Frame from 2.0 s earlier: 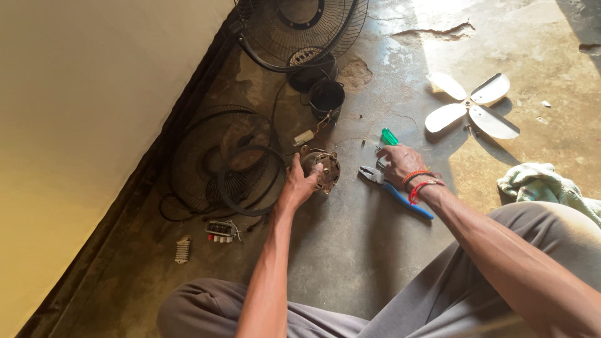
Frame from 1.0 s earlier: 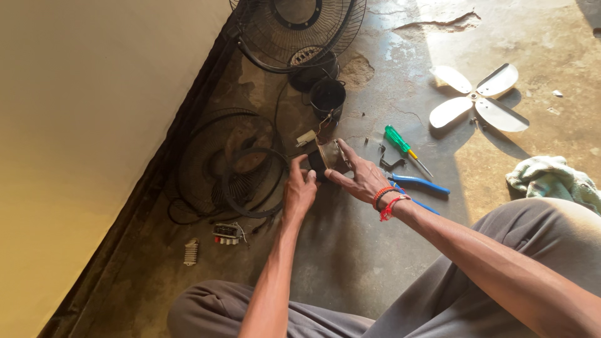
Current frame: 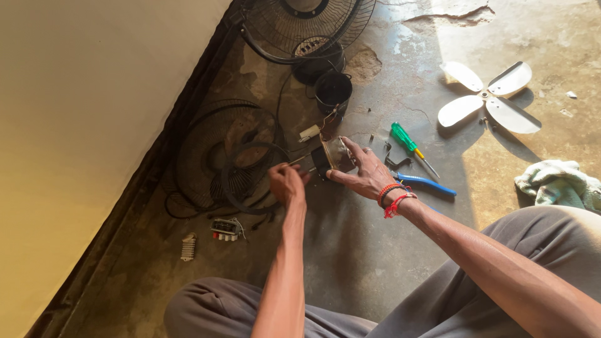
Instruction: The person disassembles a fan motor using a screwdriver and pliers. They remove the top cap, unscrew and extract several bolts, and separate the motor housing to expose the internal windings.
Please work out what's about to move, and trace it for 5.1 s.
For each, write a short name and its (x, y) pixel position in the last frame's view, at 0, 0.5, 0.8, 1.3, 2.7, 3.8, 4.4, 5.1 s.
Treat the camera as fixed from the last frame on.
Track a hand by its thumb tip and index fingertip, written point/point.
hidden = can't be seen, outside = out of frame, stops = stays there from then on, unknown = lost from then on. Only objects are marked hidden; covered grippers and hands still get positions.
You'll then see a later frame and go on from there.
fan motor: (332, 159) (331, 161) (329, 161) (330, 161) (326, 163) (340, 161) (348, 167) (350, 154)
long metal bolt: (297, 161) (307, 181) hidden hidden (311, 189) hidden (377, 128) (382, 128)
long metal bolt: hidden hidden hidden hidden hidden hidden (381, 133) (369, 143)
left hand: (285, 167)/(288, 164) (289, 173)/(298, 173) (319, 181)/(322, 179) (317, 185)/(313, 179) (298, 198)/(298, 190) (319, 161)/(316, 158) (364, 140)/(359, 126) (354, 150)/(356, 129)
right hand: (329, 176)/(345, 136) (358, 179)/(350, 164) (362, 175)/(352, 161) (345, 177)/(351, 135) (343, 177)/(336, 145) (353, 148)/(352, 134) (390, 122)/(389, 117) (375, 131)/(381, 126)

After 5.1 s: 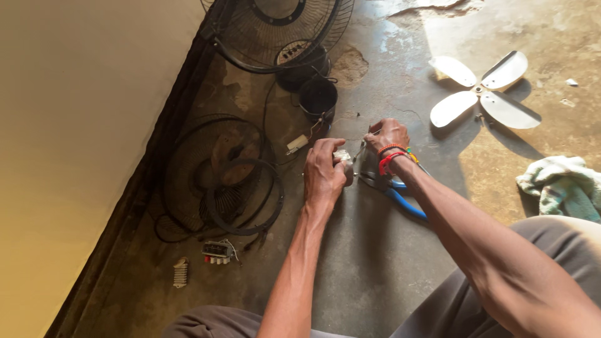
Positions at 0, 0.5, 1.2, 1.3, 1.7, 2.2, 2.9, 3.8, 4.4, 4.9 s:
fan motor: (338, 167) (331, 172) (309, 180) (312, 183) (314, 203) (317, 206) (301, 194) (308, 188) stops
blue-handled pliers: (393, 190) (393, 190) (393, 190) (387, 208) (375, 236) (368, 245) (340, 245) (343, 228) (347, 223) (336, 233)
long metal bolt: (373, 134) (368, 141) (361, 151) stops
left hand: (342, 163)/(342, 141) (332, 168)/(333, 147) (292, 183)/(284, 155) (293, 192)/(286, 166) (289, 202)/(290, 174) (327, 205)/(293, 177) (307, 208)/(281, 166) (312, 198)/(291, 161) stops
right hand: (366, 136)/(373, 129) (370, 143)/(367, 139) (403, 217)/(406, 175) (408, 222)/(406, 179) (387, 203)/(397, 196) (365, 244)/(386, 213) (356, 237)/(345, 237) (361, 239)/(365, 235) (366, 236)/(372, 231) (346, 234)/(341, 233)

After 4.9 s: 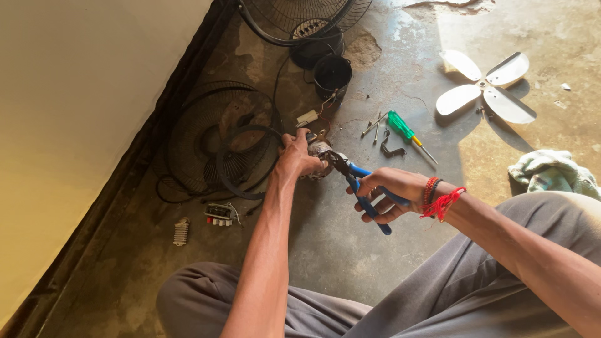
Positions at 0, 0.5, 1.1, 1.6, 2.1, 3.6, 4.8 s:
blue-handled pliers: (358, 180) (368, 176) (374, 176) (378, 205) stops
right hand: (359, 193)/(352, 195) (371, 193)/(372, 196) (387, 192)/(398, 193) (324, 150)/(331, 163) (332, 146)/(336, 149) (332, 147)/(337, 153) (342, 143)/(338, 152)

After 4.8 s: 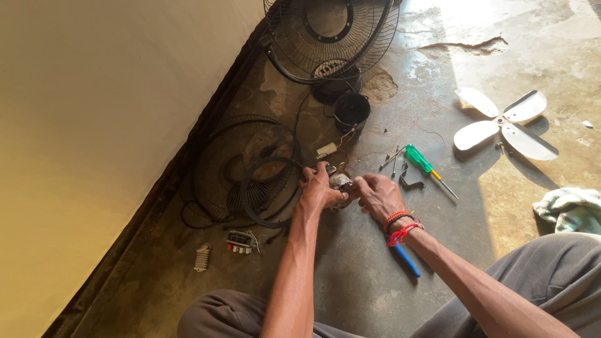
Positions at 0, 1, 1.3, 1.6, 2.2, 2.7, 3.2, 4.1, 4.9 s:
blue-handled pliers: (399, 248) (399, 248) (399, 248) (399, 248) (399, 248) (399, 248) (399, 248) (394, 238) (391, 233)
long metal bolt: hidden hidden hidden hidden (324, 157) (336, 146) (350, 132) hidden hidden
left hand: (346, 198)/(323, 162) (347, 199)/(324, 163) (346, 199)/(324, 163) (347, 200)/(323, 163) (325, 165)/(322, 166) (317, 148)/(311, 157) (339, 123)/(333, 131) (355, 189)/(321, 164) (349, 206)/(325, 166)
right hand: (359, 177)/(355, 185) (359, 175)/(360, 180) (354, 178)/(358, 181) (363, 182)/(362, 178) (391, 168)/(388, 166) (354, 180)/(351, 177) (372, 152)/(366, 154) (395, 248)/(407, 244) (394, 242)/(385, 240)

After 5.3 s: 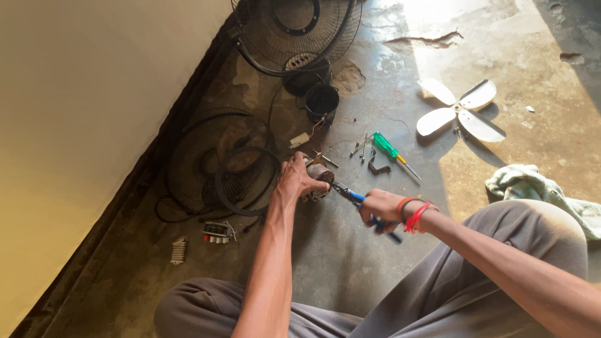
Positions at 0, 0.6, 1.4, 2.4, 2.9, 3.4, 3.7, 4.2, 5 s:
blue-handled pliers: (360, 202) (363, 199) (386, 227) stops
right hand: (366, 219)/(372, 221) (376, 208)/(375, 188) (334, 181)/(340, 184) (339, 181)/(342, 180) (341, 180)/(341, 186) (337, 184)/(342, 187) (338, 185)/(344, 186) (342, 182)/(339, 192) (343, 180)/(343, 190)

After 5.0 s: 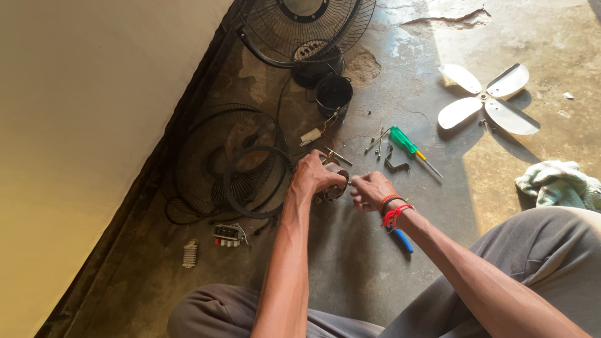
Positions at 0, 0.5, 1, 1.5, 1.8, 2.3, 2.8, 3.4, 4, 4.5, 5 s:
fan motor: (331, 180) (331, 180) (323, 182) (322, 184) (324, 181) (324, 177) (329, 186) (339, 191) (335, 190) (329, 167) (337, 170)
round metal motor end cap: hidden hidden (332, 185) (331, 186) (333, 181) (335, 175) (341, 185) (356, 191) (380, 169) (404, 172) (404, 172)
long metal bolt: hidden hidden hidden hidden hidden hidden (312, 158) (329, 149) (353, 144) (353, 144) hidden
left hand: (341, 185)/(320, 156) (344, 183)/(321, 152) (315, 155)/(308, 158) (310, 157)/(304, 153) (309, 155)/(303, 146) (306, 152)/(302, 149) (302, 139)/(296, 143) (319, 149)/(315, 146) (343, 152)/(333, 170) (297, 146)/(328, 145) (318, 159)/(303, 142)
right hand: (352, 178)/(352, 188) (351, 178)/(349, 187) (350, 181)/(354, 183) (346, 184)/(355, 178) (369, 192)/(368, 189) (321, 193)/(339, 161) (340, 202)/(350, 166) (356, 210)/(358, 172) (371, 189)/(386, 151) (368, 148)/(349, 163) (354, 145)/(328, 157)

